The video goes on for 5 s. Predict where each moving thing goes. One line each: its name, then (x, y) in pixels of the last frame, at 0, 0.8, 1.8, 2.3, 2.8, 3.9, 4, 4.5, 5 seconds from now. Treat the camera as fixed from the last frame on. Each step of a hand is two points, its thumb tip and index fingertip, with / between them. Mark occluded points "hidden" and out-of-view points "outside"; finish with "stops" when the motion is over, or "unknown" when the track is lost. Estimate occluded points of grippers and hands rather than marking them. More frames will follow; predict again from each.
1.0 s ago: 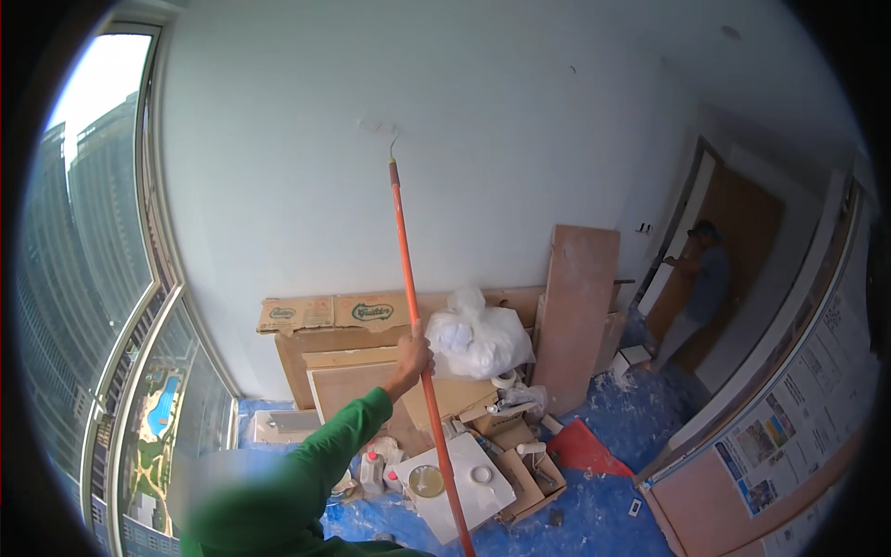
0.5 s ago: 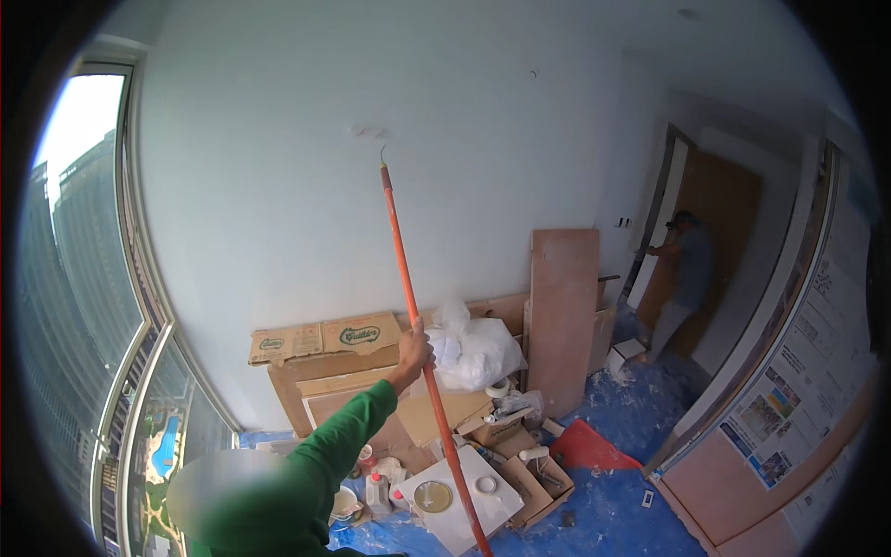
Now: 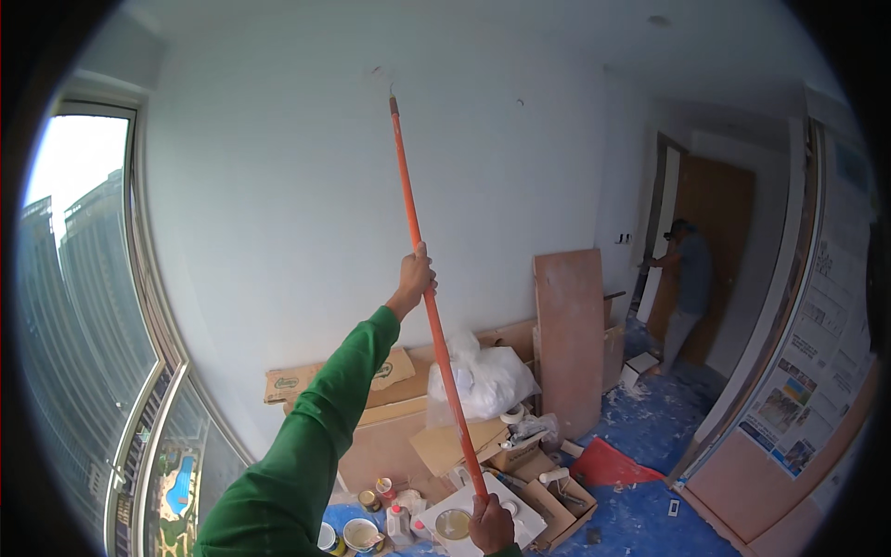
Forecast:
paint roller on orange extension pole: (418, 248) (449, 152) (463, 367) (478, 375) (474, 249) (521, 394) (538, 414) (514, 467) (531, 458)
left hand: (422, 242)/(431, 263) (456, 147)/(463, 165) (468, 361)/(476, 381) (477, 366)/(482, 387) (468, 238)/(472, 259) (559, 401)/(569, 414) (578, 423)/(587, 435) (562, 491)/(566, 499) (516, 495)/(512, 492)
right hand: (477, 499)/(484, 505) (507, 344)/(513, 365) outside outside (532, 492)/(538, 497) outside outside outside (518, 534)/(524, 540)

